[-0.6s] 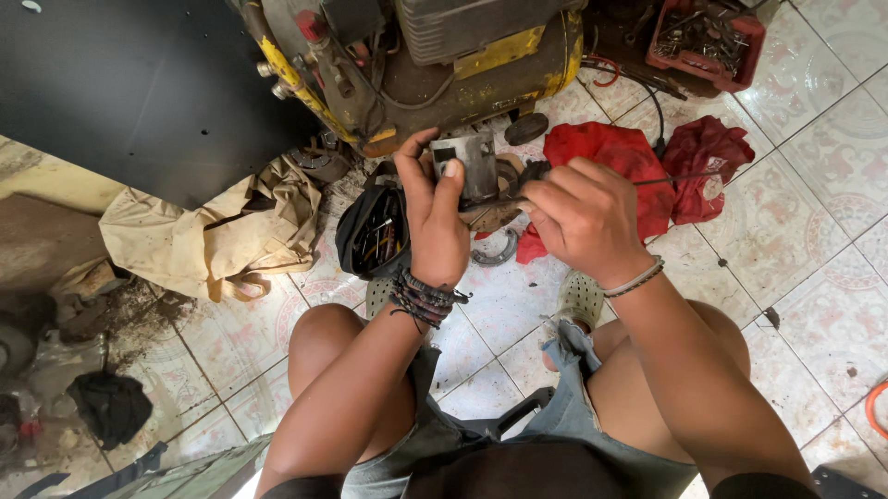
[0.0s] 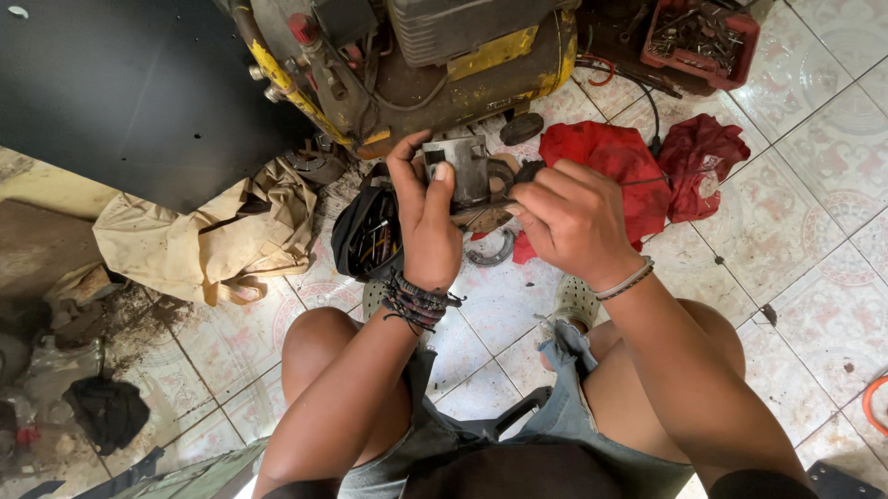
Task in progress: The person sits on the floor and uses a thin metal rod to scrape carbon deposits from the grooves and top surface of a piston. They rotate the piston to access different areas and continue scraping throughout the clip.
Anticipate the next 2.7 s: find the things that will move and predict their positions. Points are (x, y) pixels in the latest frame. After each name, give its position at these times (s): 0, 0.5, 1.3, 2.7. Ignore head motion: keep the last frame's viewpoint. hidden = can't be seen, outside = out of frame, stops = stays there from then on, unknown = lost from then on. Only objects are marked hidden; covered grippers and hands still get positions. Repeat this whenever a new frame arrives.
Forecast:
thin metal rod: (588, 190) (618, 186) (602, 186) (605, 190)

